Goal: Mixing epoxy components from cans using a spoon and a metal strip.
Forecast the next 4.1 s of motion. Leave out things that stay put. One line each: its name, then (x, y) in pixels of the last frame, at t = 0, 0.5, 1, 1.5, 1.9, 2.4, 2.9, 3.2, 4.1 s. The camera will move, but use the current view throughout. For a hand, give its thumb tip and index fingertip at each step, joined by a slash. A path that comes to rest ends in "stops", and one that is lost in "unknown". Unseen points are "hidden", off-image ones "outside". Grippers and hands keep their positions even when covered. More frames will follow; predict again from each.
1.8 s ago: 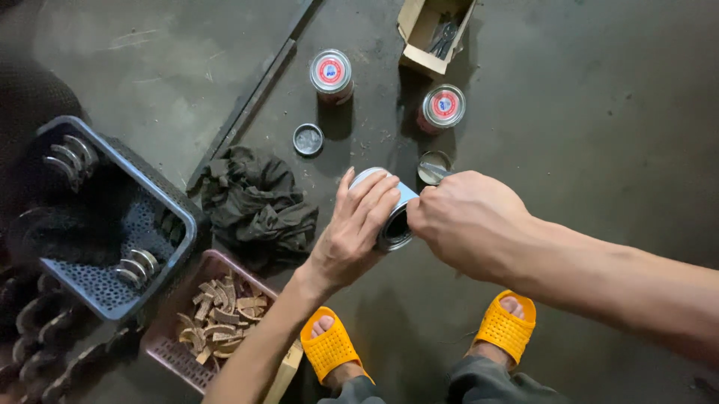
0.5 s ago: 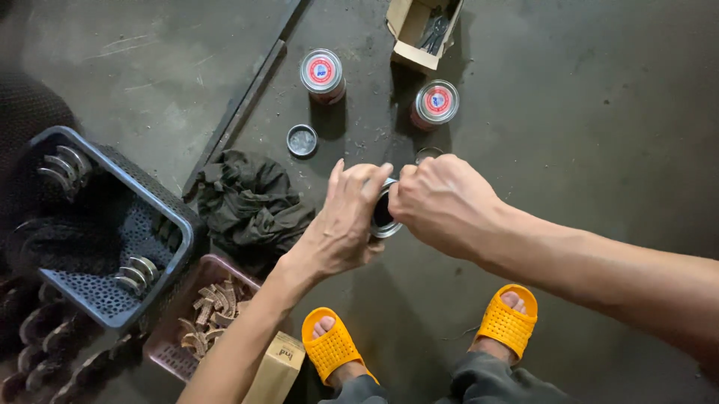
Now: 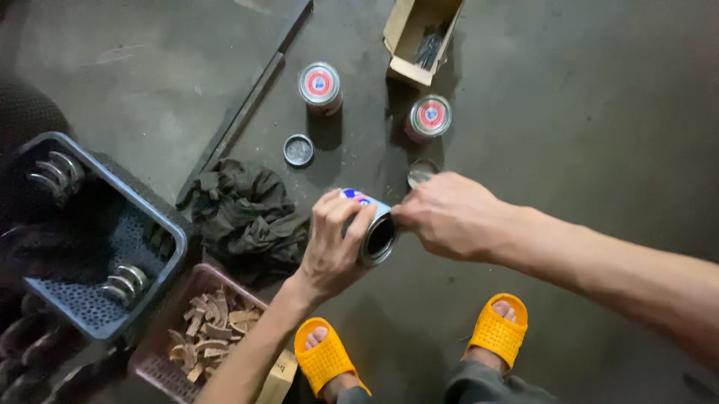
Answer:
open epoxy can with light blue label: (367, 228) (386, 209) (381, 243) (368, 212) (377, 240) (372, 227) (364, 204) (353, 201) (360, 185)
metal spoon: hidden (397, 204) (388, 201) (381, 197) (381, 213) (382, 231) (393, 217) (419, 221) (445, 198)
left hand: (380, 229)/(377, 202) (391, 227)/(369, 172) (382, 250)/(383, 211) (375, 226)/(352, 171) (365, 224)/(376, 203) (383, 225)/(365, 197) (360, 204)/(354, 176) (371, 215)/(338, 171) (376, 212)/(345, 167)
right hand: (420, 218)/(426, 227) (414, 217)/(422, 217) (418, 235)/(424, 237) (404, 209)/(412, 210) (412, 230)/(423, 228) (390, 236)/(393, 251) (410, 230)/(411, 246) (442, 236)/(444, 255) (473, 218)/(466, 230)

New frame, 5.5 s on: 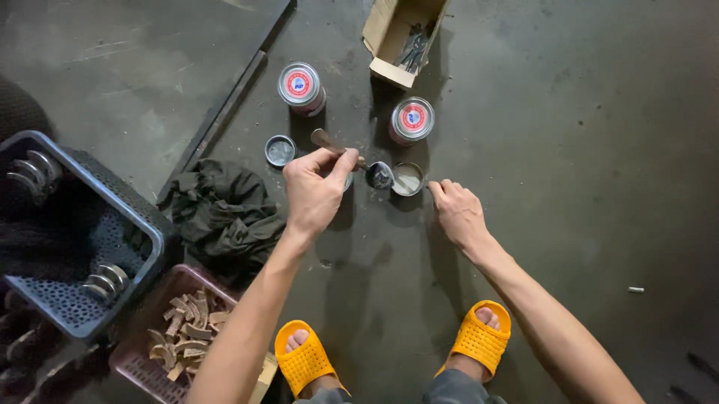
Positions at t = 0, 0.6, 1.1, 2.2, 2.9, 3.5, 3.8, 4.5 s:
metal spoon: (357, 160) (355, 163) (351, 166) (346, 175) (394, 159) (400, 165) stops
small metal strip: (425, 185) (426, 187) (392, 213) (407, 188) (420, 184) (412, 189) (414, 179) (408, 186)
left hand: (352, 153)/(359, 159) (353, 158)/(358, 164) (348, 162)/(352, 169) (344, 171)/(349, 175) (396, 159)/(397, 157) (404, 163)/(403, 170) stops
right hand: (441, 196)/(434, 188) (440, 205)/(433, 196) (399, 231)/(399, 220) (409, 202)/(408, 195) (435, 195)/(428, 186) (431, 200)/(414, 192) (429, 197)/(416, 180) (427, 199)/(412, 191)

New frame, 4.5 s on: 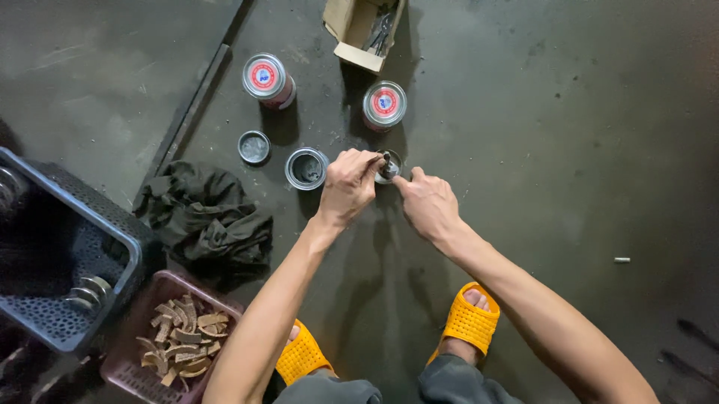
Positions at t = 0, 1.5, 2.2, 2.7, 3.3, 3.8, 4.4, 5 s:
metal spoon: (383, 160) (372, 159) (374, 154) (362, 147) (366, 147) (372, 150) (370, 151) (374, 176)
left hand: (381, 158)/(382, 161) (374, 153)/(376, 162) (379, 148)/(381, 158) (368, 144)/(369, 156) (373, 145)/(376, 155) (374, 144)/(376, 157) (374, 144)/(376, 160) (370, 183)/(375, 180)

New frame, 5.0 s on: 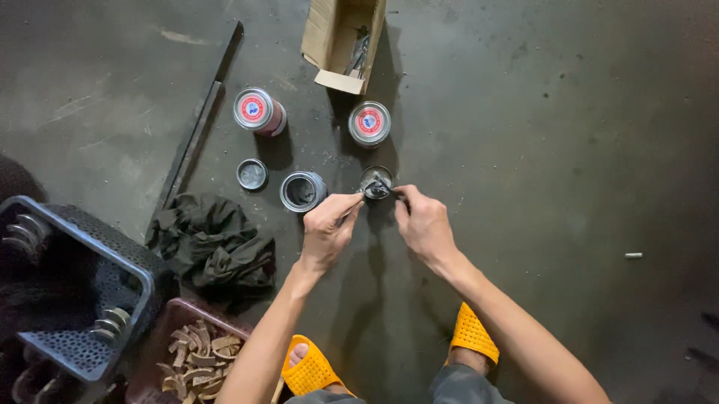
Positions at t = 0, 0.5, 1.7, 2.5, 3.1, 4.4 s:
metal spoon: (363, 195) (360, 212) (346, 209) (338, 211) (334, 215) (352, 210)
small metal strip: (389, 190) (396, 192) (399, 190) (390, 195) (396, 184) (406, 193)
left hand: (359, 203)/(364, 199) (355, 228)/(367, 222) (336, 218)/(345, 217) (318, 222)/(329, 214) (319, 225)/(328, 218) (332, 219)/(341, 214)
right hand: (401, 204)/(396, 191) (409, 205)/(401, 197) (408, 202)/(407, 194) (402, 207)/(397, 199) (410, 195)/(405, 188) (417, 205)/(414, 202)

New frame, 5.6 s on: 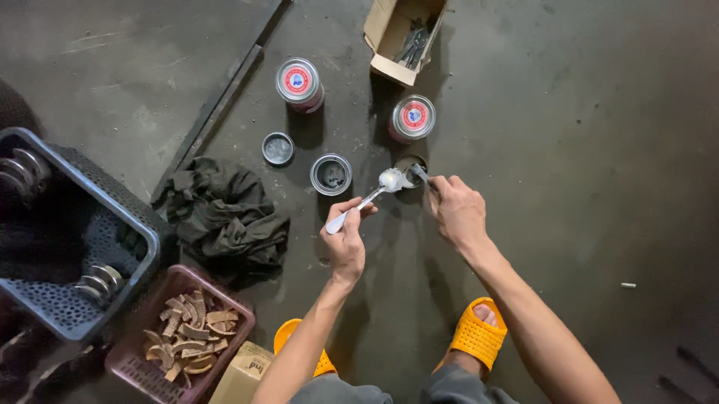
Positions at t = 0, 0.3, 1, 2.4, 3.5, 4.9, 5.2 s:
small metal strip: (422, 176) (423, 187) (424, 184) (424, 182) (431, 191) (431, 180) (435, 181)
right hand: (432, 193)/(431, 185) (427, 197)/(423, 191) (438, 199)/(436, 196) (436, 194)/(433, 185) (441, 206)/(437, 201) (438, 195)/(435, 194) (442, 195)/(438, 193)

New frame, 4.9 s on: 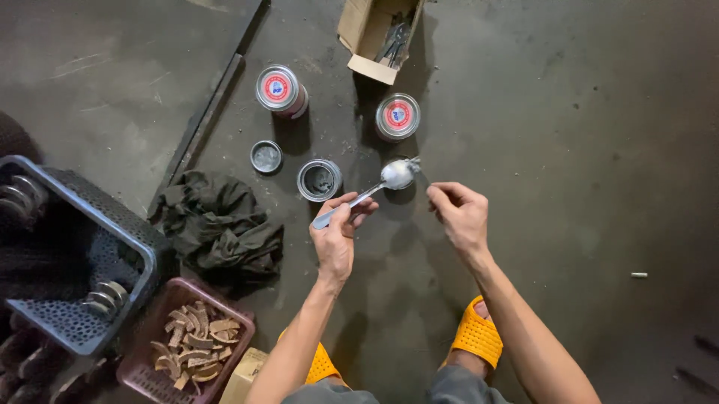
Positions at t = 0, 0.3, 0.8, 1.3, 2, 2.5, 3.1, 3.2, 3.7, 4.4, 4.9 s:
metal spoon: (366, 194) (367, 192) (372, 191) (377, 193) (368, 197) (354, 165) (362, 149) (366, 151) (340, 142) (341, 156) (343, 159)
small metal strip: (424, 177) (427, 178) (425, 177) (423, 177) (443, 177) (414, 195) (418, 190) (414, 186) (418, 188) (413, 179) (417, 186)
left hand: (344, 205)/(353, 195) (341, 205)/(350, 194) (351, 207)/(359, 194) (358, 210)/(368, 197) (334, 208)/(345, 197) (335, 107)/(349, 140) (342, 95)/(357, 124) (347, 97)/(361, 127) (320, 102)/(336, 127) (323, 119)/(341, 145) (319, 119)/(338, 142)
right hand: (432, 192)/(428, 191) (435, 192)/(432, 190) (428, 205)/(425, 204) (436, 190)/(432, 188) (455, 191)/(451, 189) (431, 194)/(429, 203) (433, 188)/(431, 195) (432, 184)/(430, 189) (436, 191)/(432, 195) (431, 180)/(427, 179) (436, 193)/(432, 191)

